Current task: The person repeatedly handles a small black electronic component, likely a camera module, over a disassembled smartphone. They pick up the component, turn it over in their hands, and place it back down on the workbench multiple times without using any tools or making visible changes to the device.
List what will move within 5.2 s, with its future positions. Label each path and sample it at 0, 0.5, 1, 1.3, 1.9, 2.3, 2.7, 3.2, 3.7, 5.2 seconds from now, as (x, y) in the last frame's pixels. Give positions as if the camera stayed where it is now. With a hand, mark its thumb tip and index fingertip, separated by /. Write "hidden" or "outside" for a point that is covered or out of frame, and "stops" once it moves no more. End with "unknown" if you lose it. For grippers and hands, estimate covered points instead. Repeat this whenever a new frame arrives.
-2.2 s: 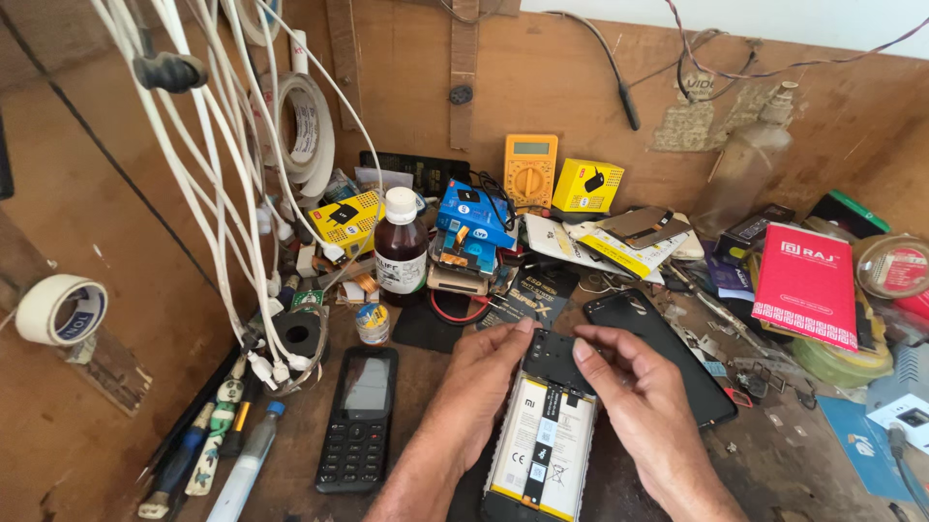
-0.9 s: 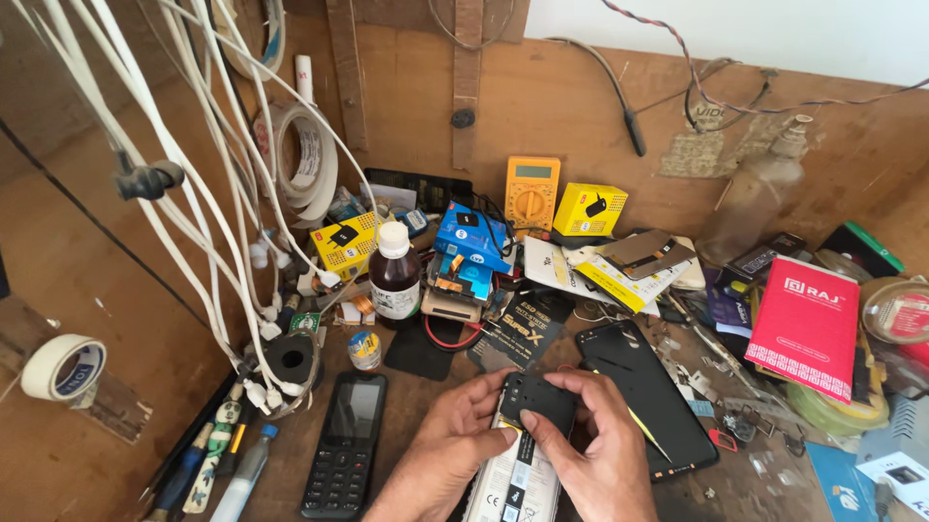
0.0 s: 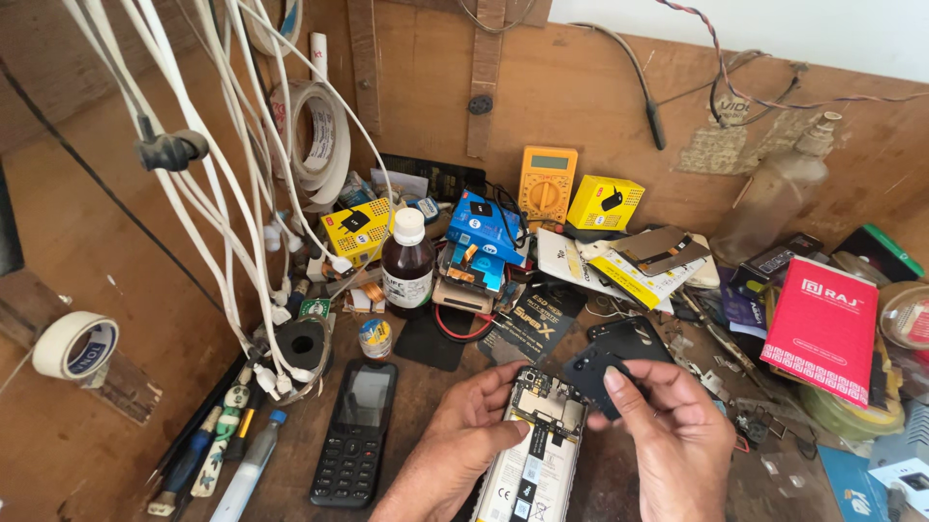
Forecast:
small black plastic camera cover: (598, 378) (578, 398) (576, 399) (598, 383) (586, 398) (572, 415) (570, 416) (589, 391) (552, 399) (546, 404)
left hand: (525, 431)/(530, 367) (526, 400)/(538, 377) (525, 402)/(538, 378) (525, 402)/(535, 377) (528, 396)/(546, 378) (543, 402)/(546, 405) (538, 405)/(544, 409) (522, 412)/(525, 359) (522, 404)/(534, 374) (522, 410)/(541, 384)
right hand: (616, 380)/(620, 365) (585, 404)/(584, 376) (579, 423)/(583, 379) (633, 380)/(594, 381) (619, 380)/(580, 394) (596, 391)/(568, 398) (594, 390)/(570, 392) (631, 388)/(592, 392) (562, 422)/(563, 374) (554, 437)/(543, 391)

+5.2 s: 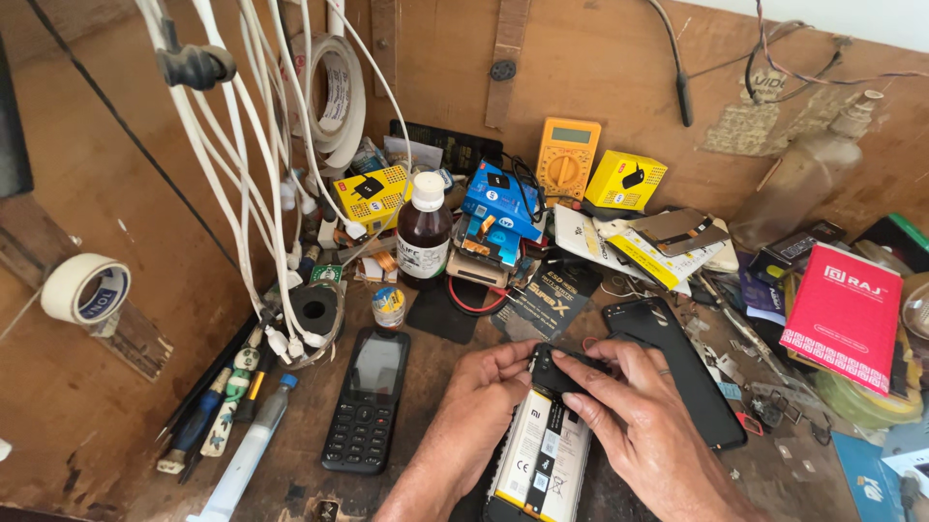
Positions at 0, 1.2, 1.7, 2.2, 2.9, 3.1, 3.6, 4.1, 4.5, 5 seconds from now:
small black plastic camera cover: (563, 373) (563, 391) (560, 388) (564, 382) (567, 386) (568, 387) (566, 394) (571, 396) (571, 400) (574, 390)
opened smartphone with exposed battery: (543, 447) (548, 472) (546, 469) (546, 464) (548, 468) (547, 470) (542, 475) (544, 476) (545, 479) (553, 472)
left hand: (538, 379)/(557, 354) (537, 393)/(563, 376) (532, 380)/(547, 367) (539, 354)/(534, 358) (540, 360)/(535, 357) (543, 362)/(538, 358) (556, 369)/(556, 368) (558, 372)/(556, 369) (557, 371)/(554, 368) (558, 396)/(576, 378)
right hand: (570, 406)/(560, 360) (566, 418)/(556, 378) (562, 417)/(552, 374) (560, 417)/(551, 374) (597, 381)/(585, 380) (593, 378)/(586, 371) (587, 390)/(583, 386) (579, 416)/(582, 390) (587, 379)/(586, 385) (600, 375)/(590, 379)

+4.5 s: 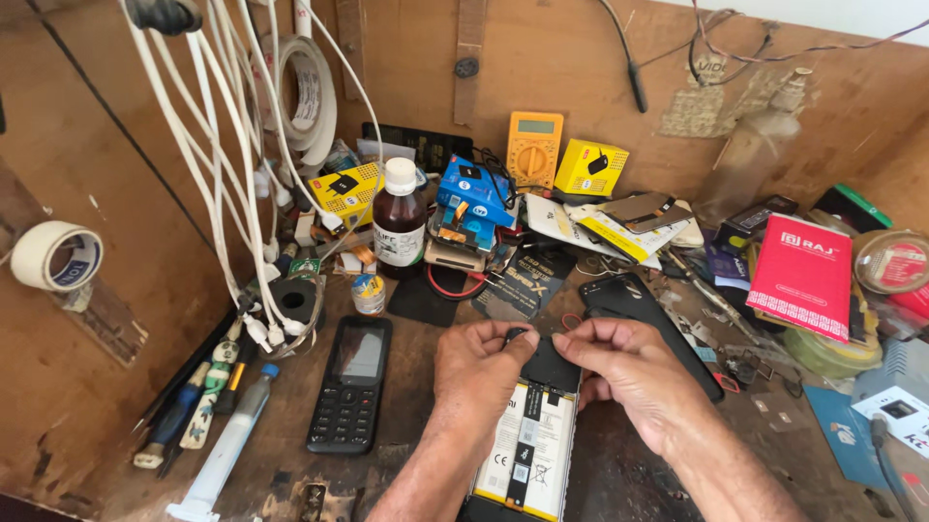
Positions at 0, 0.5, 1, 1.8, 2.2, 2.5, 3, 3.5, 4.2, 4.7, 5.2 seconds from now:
small black plastic camera cover: (549, 362) (551, 351) (553, 347) (555, 354) (559, 355) (558, 348) (559, 349) (557, 350) (559, 350) (567, 349) (583, 360)
opened smartphone with exposed battery: (528, 438) (535, 428) (540, 423) stops
left hand: (533, 335)/(531, 333) (535, 354)/(551, 336) (539, 347)/(549, 324) (538, 346)/(543, 322) (541, 347)/(549, 326) (540, 345)/(553, 327) (531, 326)/(541, 328) (531, 325)/(534, 327) (543, 378)/(550, 329) stops
right hand: (563, 341)/(563, 349) (575, 336)/(566, 343) (580, 334)/(567, 340) (542, 334)/(555, 336) (547, 333)/(559, 335) (556, 328)/(557, 337) (567, 334)/(564, 333) (566, 339)/(563, 334) (556, 371)/(567, 337) (558, 372)/(581, 333) (588, 348)/(581, 333)

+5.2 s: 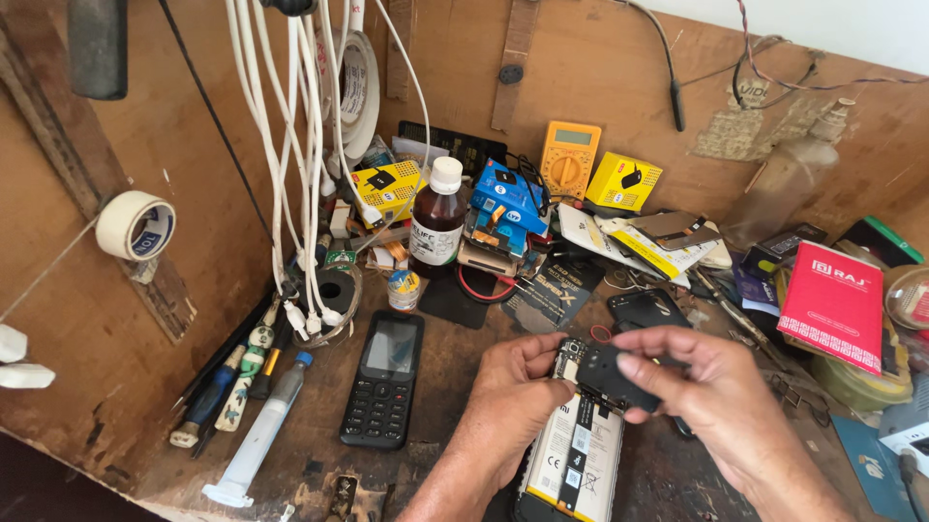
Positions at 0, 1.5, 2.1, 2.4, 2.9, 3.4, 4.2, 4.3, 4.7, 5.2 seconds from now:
small black plastic camera cover: (617, 376) (624, 369) (626, 370) (644, 358) (647, 355) (608, 369) (601, 371) stops
left hand: (573, 392)/(581, 342) (572, 350)/(567, 348) (574, 395)/(575, 338) (574, 391)/(575, 335) (572, 388)/(581, 334) (572, 393)/(583, 338) (575, 405)/(587, 343) stops
right hand: (624, 364)/(615, 349) (620, 402)/(625, 340) (619, 399)/(619, 338) (635, 386)/(640, 337) (639, 382)/(643, 339) (600, 401)/(603, 338) (588, 404)/(586, 341) (589, 405)/(585, 340) (584, 403)/(582, 344) (581, 404)/(579, 349)

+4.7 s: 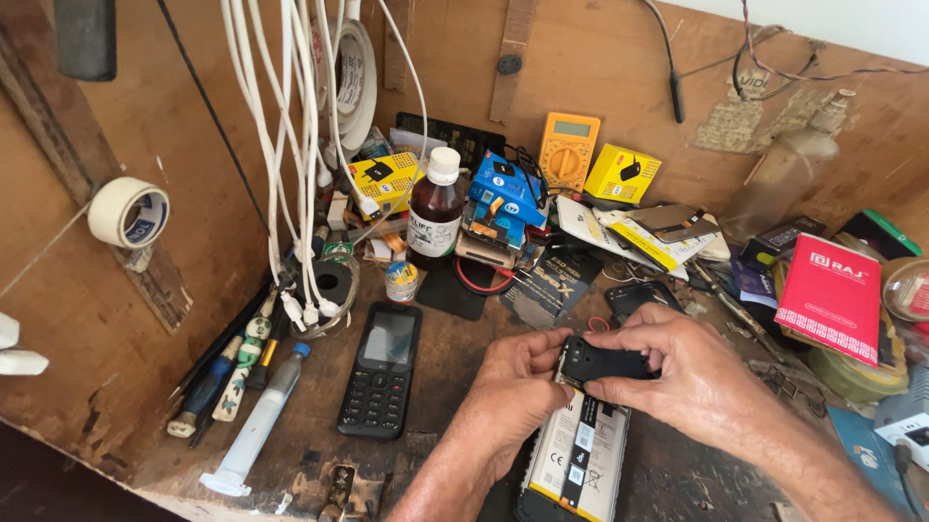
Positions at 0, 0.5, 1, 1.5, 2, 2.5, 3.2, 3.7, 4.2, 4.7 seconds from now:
small black plastic camera cover: (604, 364) (599, 363) (597, 362) (603, 347) (600, 326) (598, 331) (601, 334) (601, 346) (602, 345) (604, 353)
opened smartphone with exposed battery: (579, 441) (578, 443) (578, 442) (585, 428) (591, 403) (589, 410) (585, 413) (587, 421) stops
black phone back panel: (643, 302) (643, 302) (643, 302) (643, 302) (697, 394) (697, 400) (696, 408) (684, 400) stops
left hand: (572, 400)/(588, 339) (571, 399)/(583, 341) (558, 346)/(574, 341) (564, 328)/(565, 321) (581, 365)/(577, 302) (583, 366)/(573, 305) (569, 316)/(561, 312) (579, 324)/(570, 316) stops
right hand: (585, 395)/(584, 336) (582, 396)/(581, 341) (580, 397)/(576, 343) (586, 382)/(577, 322) (590, 356)/(579, 304) (586, 361)/(579, 312) (583, 365)/(585, 314) (623, 333)/(615, 343) (612, 333)/(617, 337) (601, 333)/(601, 336)

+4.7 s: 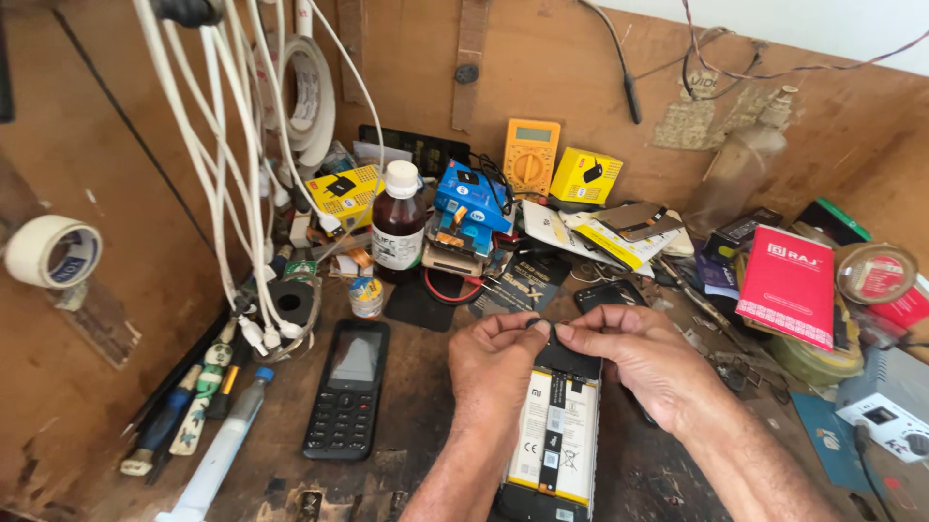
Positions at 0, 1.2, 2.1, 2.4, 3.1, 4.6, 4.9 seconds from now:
small black plastic camera cover: (569, 352) (606, 327) (587, 322) (587, 318) (586, 324) (623, 330) (620, 323)
opened smartphone with exposed battery: (555, 428) (589, 405) (576, 399) (579, 397) (576, 403) stops
left hand: (546, 326)/(536, 319) (611, 347)/(592, 290) (584, 348)/(566, 294) (577, 358)/(560, 291) (574, 360)/(560, 294) (557, 325)/(564, 310) (554, 327)/(559, 311)
right hand: (564, 334)/(565, 336) (623, 309)/(617, 305) (599, 306)/(596, 307) (583, 335)/(590, 291) (577, 344)/(576, 297) (623, 325)/(608, 286) (611, 336)/(611, 298)

